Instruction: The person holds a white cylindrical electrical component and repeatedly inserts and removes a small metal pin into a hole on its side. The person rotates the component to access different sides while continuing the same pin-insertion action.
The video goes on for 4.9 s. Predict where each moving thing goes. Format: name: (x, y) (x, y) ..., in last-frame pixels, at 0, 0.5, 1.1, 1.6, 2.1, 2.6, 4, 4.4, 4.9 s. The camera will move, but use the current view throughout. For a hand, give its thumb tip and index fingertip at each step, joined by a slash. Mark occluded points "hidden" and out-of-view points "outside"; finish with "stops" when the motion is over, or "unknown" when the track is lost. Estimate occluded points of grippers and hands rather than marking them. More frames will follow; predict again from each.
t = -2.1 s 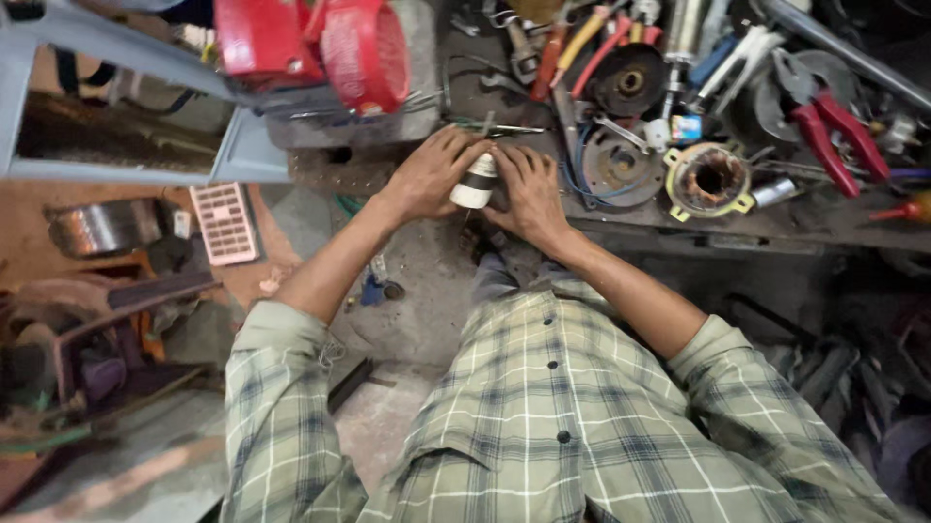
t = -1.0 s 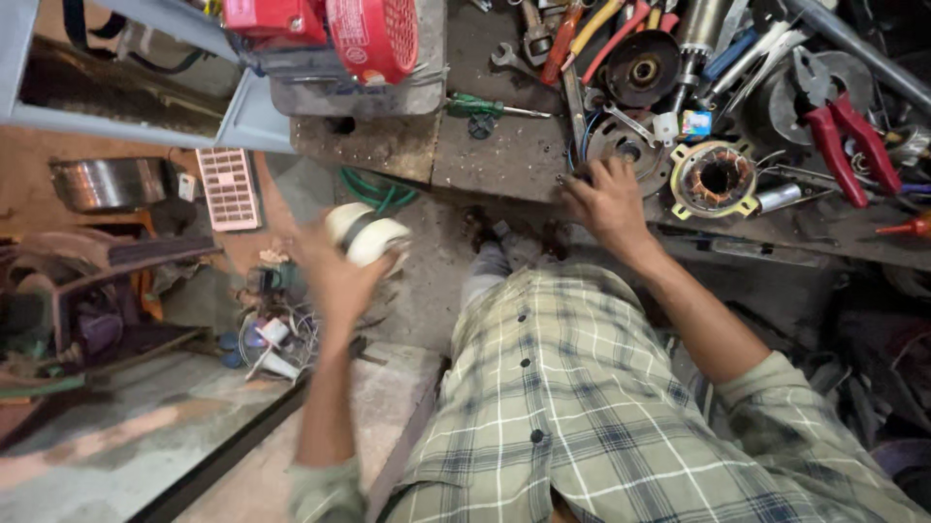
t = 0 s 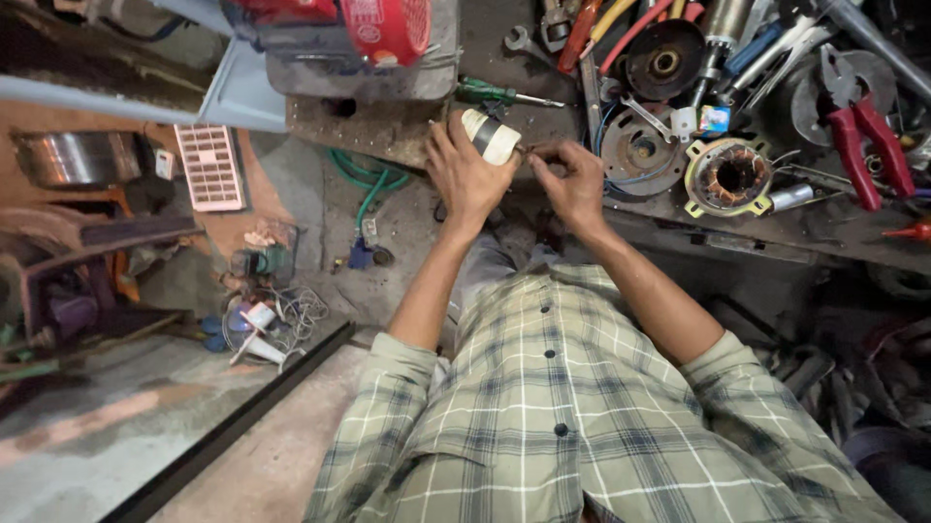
white cylindrical motor with black band: (489, 137) (487, 123) (492, 123) (501, 124) stops
left hand: (517, 151)/(454, 109) (513, 138)/(454, 94) (514, 146)/(455, 94) (522, 147)/(464, 94) (524, 143)/(471, 92) (531, 140)/(473, 87) (526, 136)/(471, 85) (522, 136)/(472, 85) (523, 137)/(471, 92)
right hand: (535, 160)/(538, 155) (524, 142)/(526, 129) (589, 133)/(579, 115) (578, 128)/(576, 121) (545, 141)/(550, 131) (552, 121)/(565, 135) (548, 148)/(558, 130) (543, 140)/(550, 120) (543, 157)/(545, 119)

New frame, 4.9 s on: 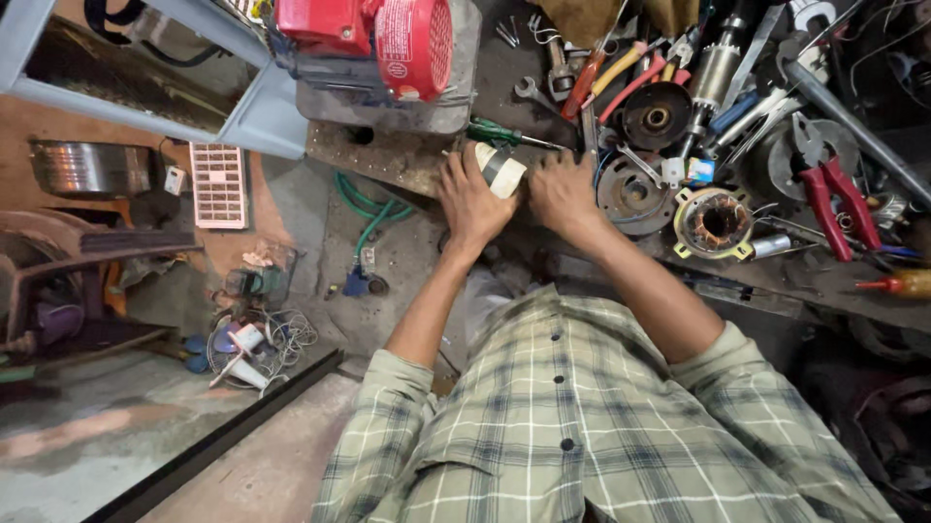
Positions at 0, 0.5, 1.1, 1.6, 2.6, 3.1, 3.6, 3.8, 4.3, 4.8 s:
left hand: (515, 187)/(470, 145) (512, 192)/(466, 149) (509, 193)/(464, 151) (508, 190)/(463, 149) (505, 182)/(462, 141) (514, 218)/(449, 155) (507, 204)/(449, 158) (511, 202)/(450, 161) (514, 204)/(455, 165) (518, 207)/(461, 164)
right hand: (532, 207)/(535, 173) (538, 201)/(538, 179) (530, 195)/(536, 163) (524, 205)/(530, 179) (519, 201)/(523, 176) (574, 218)/(565, 209) (573, 208)/(570, 202) (571, 216)/(571, 206) (571, 220)/(567, 209) (566, 218)/(560, 200)

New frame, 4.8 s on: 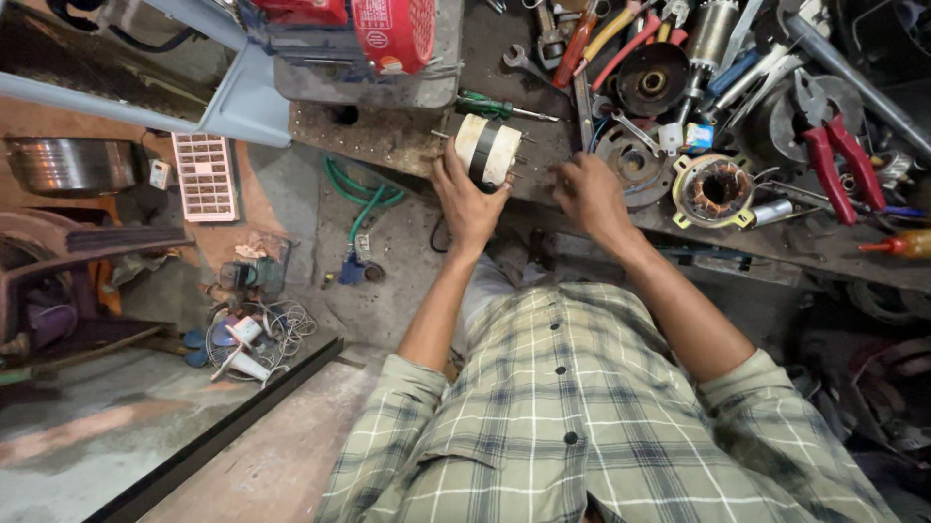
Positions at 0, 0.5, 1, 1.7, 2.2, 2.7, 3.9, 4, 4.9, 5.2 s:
right hand: (561, 190)/(554, 171) (530, 177)/(525, 159) (524, 191)/(524, 183) (514, 187)/(519, 177) (510, 192)/(514, 178) (573, 154)/(575, 140) (528, 193)/(526, 182) (526, 188)/(527, 184) (522, 193)/(523, 184) (523, 194)/(525, 183)

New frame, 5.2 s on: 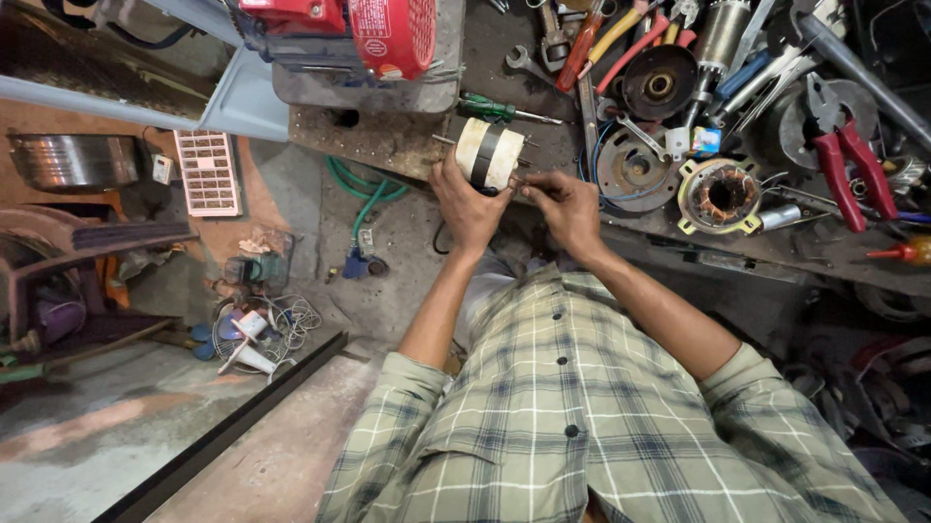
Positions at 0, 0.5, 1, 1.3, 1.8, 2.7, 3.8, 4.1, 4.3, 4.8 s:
right hand: (527, 189)/(529, 177) (528, 180)/(531, 179) (530, 186)/(525, 171) (529, 185)/(529, 172) (533, 182)/(533, 173) (528, 189)/(529, 174) (516, 181)/(515, 178) (513, 178)/(528, 176) (513, 179)/(527, 176) (521, 180)/(513, 166)

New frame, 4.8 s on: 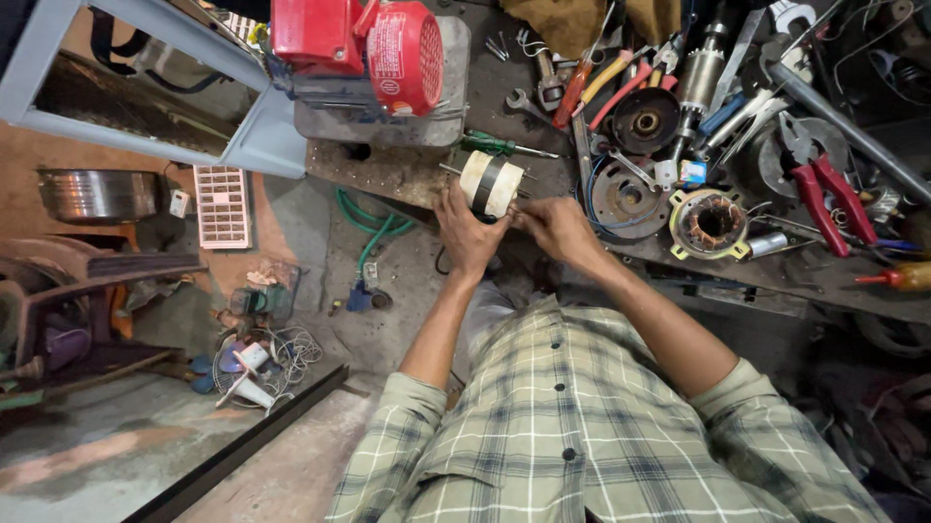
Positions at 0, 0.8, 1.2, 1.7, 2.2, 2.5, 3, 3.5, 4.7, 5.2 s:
right hand: (523, 217)/(515, 204) (524, 219)/(526, 208) (528, 220)/(526, 211) (524, 203)/(520, 224) (533, 211)/(530, 218) stops

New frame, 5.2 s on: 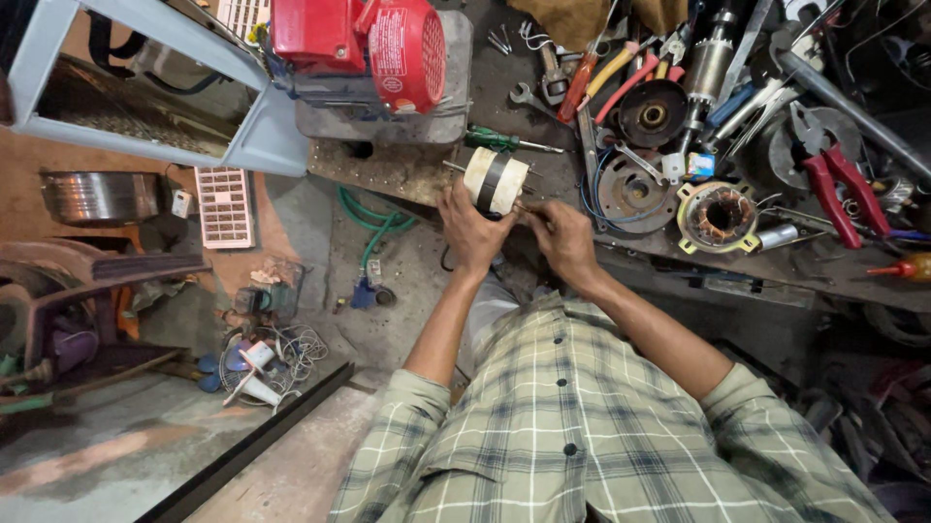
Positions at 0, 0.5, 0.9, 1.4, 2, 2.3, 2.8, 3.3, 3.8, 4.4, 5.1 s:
white cylindrical motor with black band: (495, 180) (496, 181) (495, 182) (493, 183) (494, 181) (495, 180) (494, 182) (495, 182) (496, 189) (489, 190) (516, 196)
left hand: (520, 204)/(462, 175) (521, 206)/(462, 175) (520, 206)/(461, 175) (519, 207)/(460, 177) (516, 206)/(461, 177) (519, 204)/(458, 175) (515, 211)/(457, 178) (518, 208)/(462, 177) (516, 218)/(465, 181) (511, 216)/(460, 179) (535, 226)/(487, 179)
right hand: (527, 218)/(530, 206) (530, 219)/(532, 207) (531, 217)/(530, 206) (528, 213)/(537, 219) (527, 221)/(530, 211) (529, 217)/(532, 208) (526, 206)/(523, 225) (527, 215)/(532, 201) (530, 208)/(529, 224) (525, 217)/(526, 215) (554, 220)/(555, 216)

